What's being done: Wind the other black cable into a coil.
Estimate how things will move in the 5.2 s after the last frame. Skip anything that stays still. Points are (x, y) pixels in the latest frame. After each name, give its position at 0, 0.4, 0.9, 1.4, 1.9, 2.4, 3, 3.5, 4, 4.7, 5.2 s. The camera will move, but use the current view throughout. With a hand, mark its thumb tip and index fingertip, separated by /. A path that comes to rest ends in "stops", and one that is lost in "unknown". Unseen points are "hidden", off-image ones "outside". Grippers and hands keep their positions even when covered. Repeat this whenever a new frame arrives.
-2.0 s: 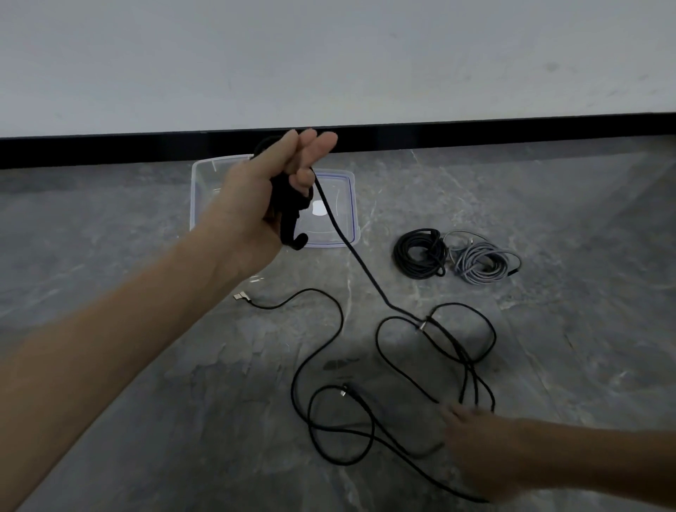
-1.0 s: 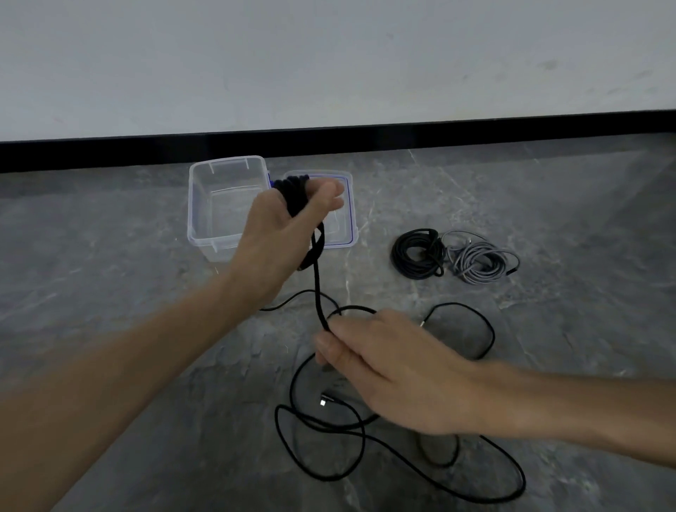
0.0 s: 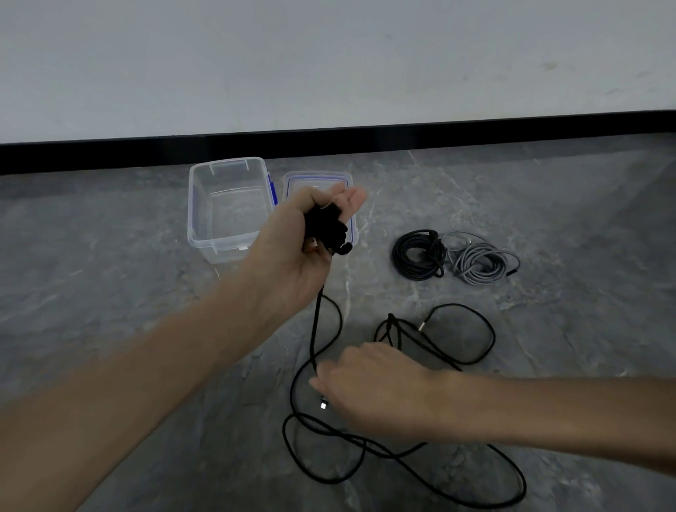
long black cable with velcro strap: (326, 228) (334, 256) (359, 313) (363, 285) (384, 318) (388, 315) (388, 287) (352, 261) (337, 271) (362, 300) (376, 315)
left hand: (337, 204)/(352, 188) (378, 265)/(369, 283) (381, 266)/(416, 299) (385, 267)/(406, 250) (406, 307)/(444, 301) (398, 307)/(427, 269) (405, 321)/(440, 263) (361, 201)/(377, 228) (368, 272)/(346, 301) (391, 303)/(378, 336) (423, 321)/(396, 345)
right hand: (325, 380)/(339, 390) (333, 296)/(351, 325) (380, 193)/(398, 232) (369, 267)/(361, 284) (360, 229)/(360, 267) (362, 236)/(360, 264) (387, 279)/(374, 265) (344, 315)/(338, 336) (354, 305)/(360, 333) (357, 283)/(366, 305) (370, 271)/(389, 291)

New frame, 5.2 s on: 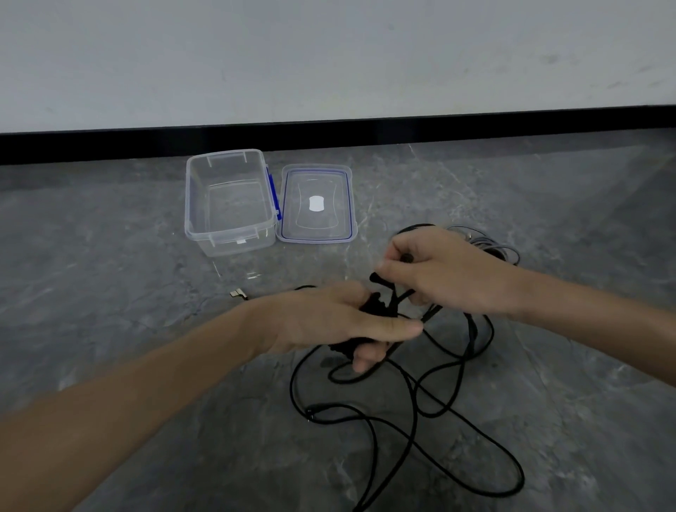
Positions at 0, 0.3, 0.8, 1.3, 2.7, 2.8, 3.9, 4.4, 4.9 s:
long black cable with velcro strap: (376, 308) (362, 361) (353, 318) (353, 291) (357, 293) (359, 280) (328, 241) (319, 213) (346, 229)
right hand: (370, 264)/(389, 284) (364, 311)/(357, 321) (384, 271)/(421, 342) (390, 311)/(396, 316) (374, 315)/(357, 329) (363, 322)/(344, 327) (394, 324)/(402, 351) (419, 351)/(429, 365) (391, 333)/(386, 339)

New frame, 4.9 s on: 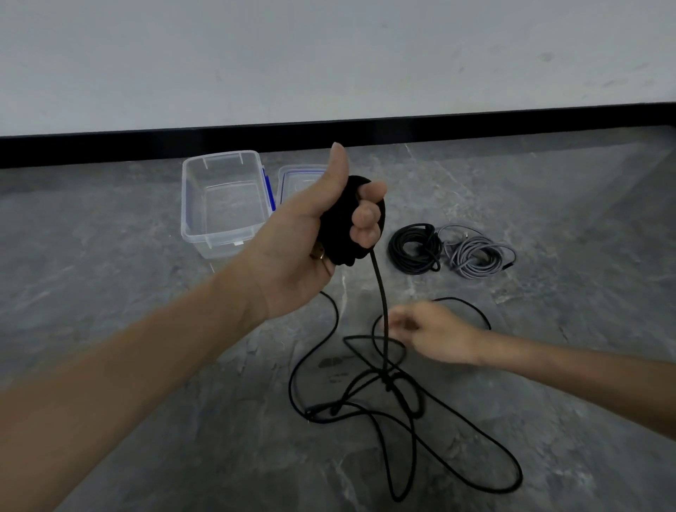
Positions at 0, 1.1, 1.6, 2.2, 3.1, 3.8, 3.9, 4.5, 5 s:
long black cable with velcro strap: (339, 230) (338, 236) (352, 257) (364, 256) (350, 299) (340, 305) (342, 275) (341, 264) (334, 255)
left hand: (342, 146)/(381, 197) (340, 162)/(373, 208) (382, 199)/(399, 252) (371, 177)/(404, 236) (365, 231)/(380, 318) (376, 263)/(366, 315) (376, 272)/(362, 308) (371, 262)/(366, 294) (360, 253)/(354, 281)
right hand: (388, 333)/(382, 339) (347, 283)/(344, 263) (346, 281)/(342, 275) (350, 277)/(343, 300) (365, 278)/(369, 294) (379, 256)/(385, 257) (386, 245)/(384, 247) (379, 247)/(370, 241) (356, 260)/(340, 247)

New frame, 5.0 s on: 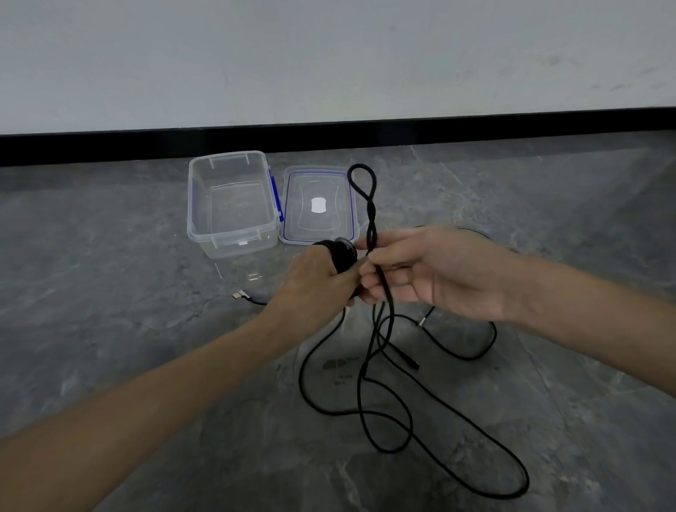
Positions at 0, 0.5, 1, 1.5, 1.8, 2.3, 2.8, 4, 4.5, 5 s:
long black cable with velcro strap: (342, 257) (346, 258) (345, 269) (353, 262) (351, 263) (334, 247) (327, 243) (331, 247) (347, 255) (323, 253)
left hand: (368, 255)/(362, 283) (375, 257)/(372, 289) (389, 267)/(387, 290) (395, 265)/(394, 285) (389, 277)/(396, 289) (368, 248)/(383, 263) (364, 256)/(361, 251) (378, 252)/(379, 251) (411, 272)/(388, 278) (367, 264)/(353, 271)
right hand: (365, 261)/(348, 248) (367, 261)/(369, 254) (402, 263)/(379, 253) (401, 237)/(401, 251) (395, 237)/(404, 257) (373, 253)/(409, 279) (386, 260)/(374, 281) (393, 237)/(393, 221) (414, 237)/(411, 232) (403, 256)/(375, 245)

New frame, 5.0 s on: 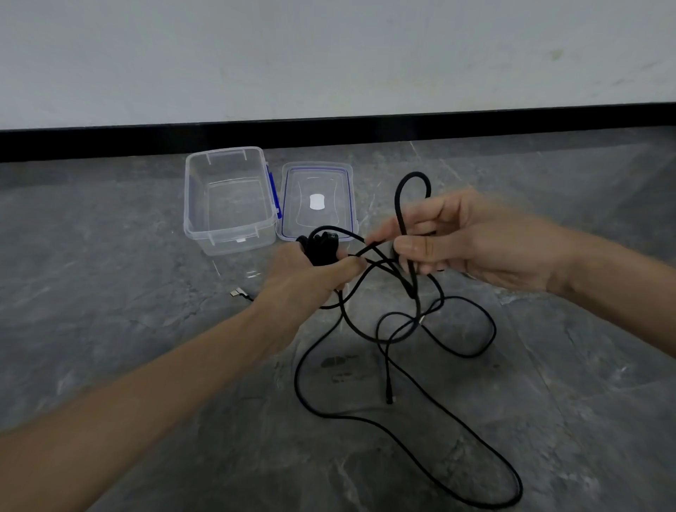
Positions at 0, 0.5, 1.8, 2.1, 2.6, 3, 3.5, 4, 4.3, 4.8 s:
long black cable with velcro strap: (321, 250) (342, 250) (313, 240) (312, 243) (322, 246) (324, 239) (328, 233) (310, 233) (312, 236) (299, 238)
left hand: (365, 262)/(351, 269) (383, 245)/(390, 266) (347, 231)/(346, 262) (339, 233)/(349, 259) (351, 242)/(364, 266) (354, 236)/(354, 280) (361, 232)/(369, 261) (342, 222)/(355, 256) (340, 224)/(353, 269) (323, 224)/(335, 253)
right hand: (403, 254)/(374, 242) (377, 245)/(385, 242) (444, 232)/(400, 264) (429, 291)/(434, 308) (456, 272)/(481, 278) (430, 264)/(430, 217) (369, 274)/(345, 251) (384, 245)/(377, 258) (405, 194)/(387, 203) (420, 211)/(413, 223)

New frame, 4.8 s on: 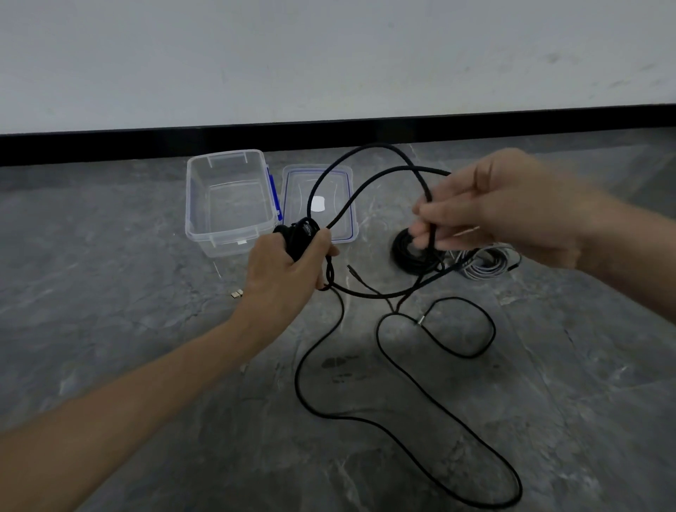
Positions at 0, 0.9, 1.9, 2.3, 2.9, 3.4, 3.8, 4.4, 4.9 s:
long black cable with velcro strap: (299, 239) (337, 267) (351, 269) (336, 257) (334, 263) (332, 265) (337, 274) (319, 269) (323, 271)
left hand: (322, 225)/(335, 253) (371, 266)/(369, 299) (398, 276)/(390, 311) (374, 252)/(376, 287) (369, 249)/(372, 283) (363, 241)/(369, 298) (341, 229)/(358, 264) (305, 243)/(323, 269) (307, 239)/(329, 274)
right hand: (418, 211)/(411, 224) (417, 188)/(425, 187) (366, 256)/(336, 245) (362, 245)/(355, 223) (374, 248)/(360, 231) (372, 275)/(361, 232) (368, 244)/(377, 249) (372, 260)/(361, 265) (372, 263)/(356, 247)

